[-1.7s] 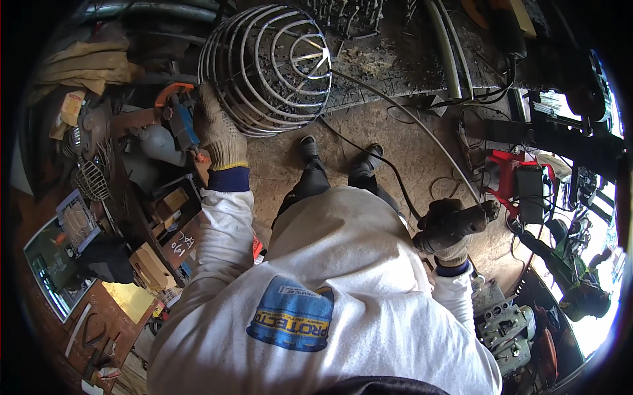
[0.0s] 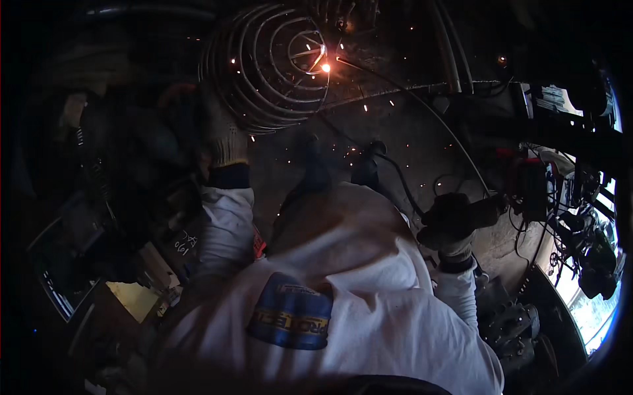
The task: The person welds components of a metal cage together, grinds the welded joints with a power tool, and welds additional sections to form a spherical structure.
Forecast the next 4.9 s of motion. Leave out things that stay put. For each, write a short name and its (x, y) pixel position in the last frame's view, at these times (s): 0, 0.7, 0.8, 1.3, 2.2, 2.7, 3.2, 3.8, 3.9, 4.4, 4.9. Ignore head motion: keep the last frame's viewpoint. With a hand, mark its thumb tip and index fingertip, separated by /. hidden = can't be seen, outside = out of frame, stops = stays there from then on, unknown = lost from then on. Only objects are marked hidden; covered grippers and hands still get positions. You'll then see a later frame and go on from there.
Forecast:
welding electrode holder with rod: (464, 219) (458, 218) (456, 218) (455, 218) (454, 218) (453, 217) (460, 219) (454, 214) (453, 212) (438, 199) (435, 198)
left hand: (207, 93)/(193, 85) (204, 84)/(212, 79) (200, 85)/(217, 80) (213, 94)/(210, 80) (227, 89)/(213, 78) (216, 92)/(212, 82) (209, 91)/(207, 78) (205, 87)/(205, 82) (207, 87)/(205, 80) (208, 86)/(208, 78) (205, 87)/(202, 80)
right hand: (419, 226)/(431, 215) (425, 215)/(429, 204) (425, 218)/(431, 202) (429, 224)/(434, 202) (432, 211)/(426, 205) (426, 219)/(431, 201) (423, 217)/(432, 199) (429, 206)/(430, 197) (426, 207)/(429, 196) (411, 204)/(420, 186) (409, 202)/(418, 186)

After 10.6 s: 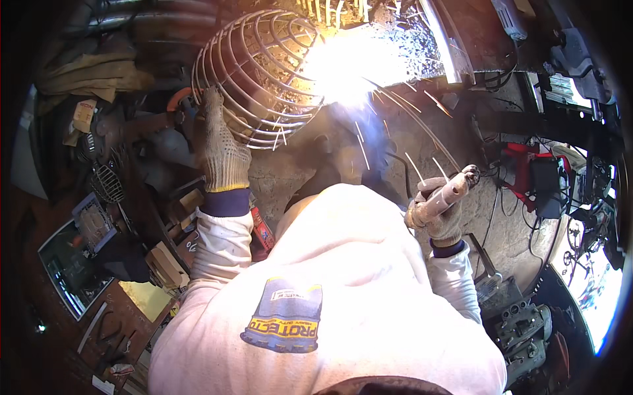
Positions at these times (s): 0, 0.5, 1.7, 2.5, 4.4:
left hand: (209, 89)/(214, 84) (212, 99)/(224, 84) (209, 94)/(212, 87) (213, 94)/(216, 85) (213, 101)/(227, 89)

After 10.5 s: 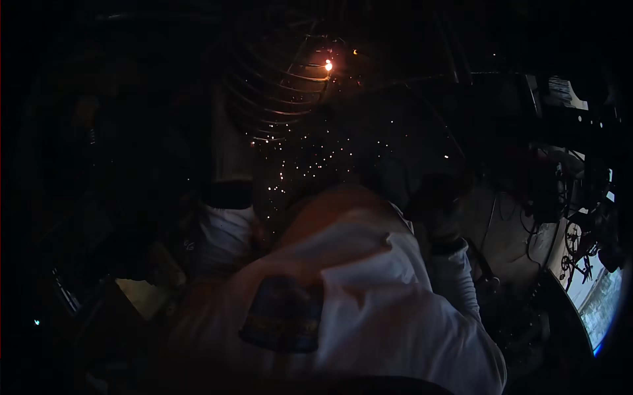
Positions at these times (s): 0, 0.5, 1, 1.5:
welding electrode holder with rod: (440, 195) (458, 188) (435, 206) (432, 198)
left hand: (231, 91)/(224, 72) (216, 79)/(219, 78) (210, 80)/(224, 76) (223, 79)/(229, 70)
right hand: (427, 190)/(425, 180) (439, 196)/(441, 179) (412, 214)/(420, 197) (409, 205)/(415, 190)

